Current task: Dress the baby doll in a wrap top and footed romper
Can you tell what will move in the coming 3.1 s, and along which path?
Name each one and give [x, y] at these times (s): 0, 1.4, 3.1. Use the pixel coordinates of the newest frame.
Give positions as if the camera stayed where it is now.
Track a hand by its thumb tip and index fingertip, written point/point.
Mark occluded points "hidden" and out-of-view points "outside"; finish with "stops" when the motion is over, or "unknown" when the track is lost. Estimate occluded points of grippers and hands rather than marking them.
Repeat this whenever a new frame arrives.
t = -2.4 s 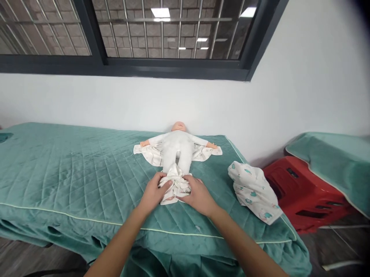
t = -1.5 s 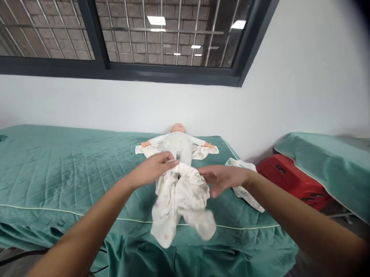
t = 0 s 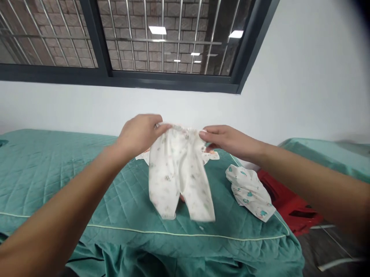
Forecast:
baby doll with white cloth body: [182, 199] [181, 151] [113, 147]
white baby pants with faint print: [179, 168] [155, 186] [155, 186]
right hand: [201, 134]/[200, 142] [178, 132]/[182, 136] unknown

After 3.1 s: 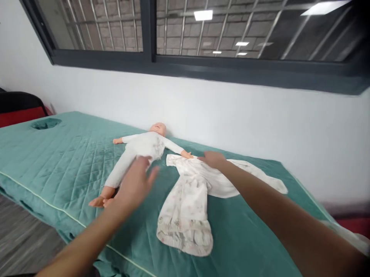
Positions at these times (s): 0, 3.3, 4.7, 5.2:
white wrap top with teal print: [350, 239] [350, 239] [350, 239] [329, 243]

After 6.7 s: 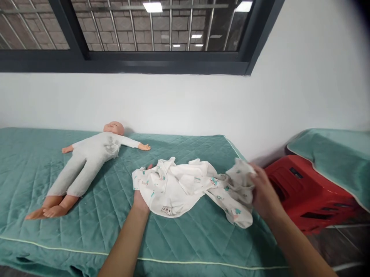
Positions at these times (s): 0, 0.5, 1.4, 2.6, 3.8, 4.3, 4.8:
white wrap top with teal print: [173, 186] [174, 187] [176, 187] [176, 191] [184, 214] [169, 209] [171, 264]
white footed romper with teal print: [236, 192] [248, 190] [246, 193] [254, 193] [259, 198] stops
left hand: [142, 170]/[153, 165] [142, 171]/[153, 165] [145, 171]/[156, 166] [161, 215]/[155, 197] [178, 166]/[176, 163] [176, 144]/[176, 146] [162, 147]/[155, 151]
right hand: [244, 175]/[240, 163] [254, 185]/[258, 179] [247, 192]/[243, 177] [264, 192]/[263, 186] [184, 135]/[176, 135] [198, 161]/[194, 154] [210, 144]/[205, 154]

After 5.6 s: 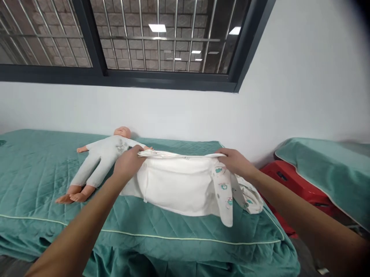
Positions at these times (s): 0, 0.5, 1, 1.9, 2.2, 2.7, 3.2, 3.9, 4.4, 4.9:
white wrap top with teal print: [180, 183] [171, 190] [176, 177] [174, 169] [175, 167] [174, 168] [173, 164] [169, 165] [173, 165] [175, 164]
left hand: [146, 153]/[143, 151] [166, 173]/[163, 170] [168, 162]/[164, 155] [169, 154]/[164, 149] [169, 153]/[165, 148] [168, 154]/[162, 150] [169, 169]/[166, 163] [139, 161]/[140, 156] [129, 149]/[130, 147] [151, 159]/[151, 158]
right hand: [220, 156]/[214, 157] [176, 176]/[181, 169] [180, 161]/[185, 159] [180, 156]/[184, 152] [179, 155]/[184, 150] [179, 155]/[182, 151] [176, 172]/[177, 165] [169, 163]/[169, 165] [157, 154]/[157, 151] [161, 148]/[162, 148]

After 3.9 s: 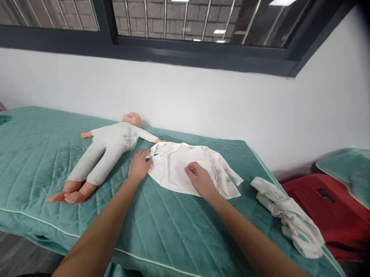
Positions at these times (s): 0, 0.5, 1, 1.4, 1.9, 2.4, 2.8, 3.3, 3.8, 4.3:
white wrap top with teal print: [186, 168] [190, 168] [194, 168] [201, 167] [201, 168] [189, 171] [189, 171] [193, 172] [186, 171] [189, 169]
left hand: [149, 158]/[150, 151] [138, 143]/[140, 139] [165, 159]/[165, 157] [178, 178]/[184, 172] [181, 183]/[183, 182] [165, 166]/[166, 167] [168, 170]/[168, 169] [174, 172]/[173, 173] [215, 159]/[213, 160] [216, 147]/[214, 150]
right hand: [187, 167]/[186, 169] [171, 152]/[171, 147] [177, 144]/[177, 144] [182, 151]/[181, 150] [189, 150]/[189, 145] [183, 144]/[183, 141] [181, 146]/[179, 144] [226, 172]/[233, 175] [241, 164]/[246, 166] [226, 155]/[225, 156]

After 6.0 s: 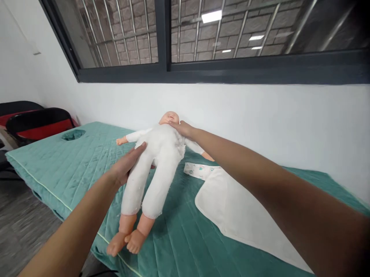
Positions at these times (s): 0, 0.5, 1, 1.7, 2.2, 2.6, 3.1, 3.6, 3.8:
baby doll with white cloth body: [162, 146] [260, 196] [261, 194] [257, 198] [277, 206] [276, 208] [271, 206] [275, 205] [275, 205]
white wrap top with teal print: [243, 212] [243, 212] [243, 212] [233, 221] [241, 216] [242, 216] [245, 219] [237, 212] [240, 213]
left hand: [148, 143]/[152, 149] [262, 199]/[247, 189] [253, 193]/[243, 191] [222, 180]/[223, 182] [216, 174]/[214, 174] [211, 172]/[211, 174] [229, 179]/[229, 181] [215, 175]/[210, 176] [219, 177]/[216, 181]
right hand: [168, 120]/[175, 125] [265, 155]/[257, 162] [270, 161]/[273, 158] [224, 173]/[224, 169] [242, 178]/[235, 169] [240, 181]/[236, 175] [234, 181]/[232, 176] [315, 189]/[308, 186] [308, 194]/[305, 198]

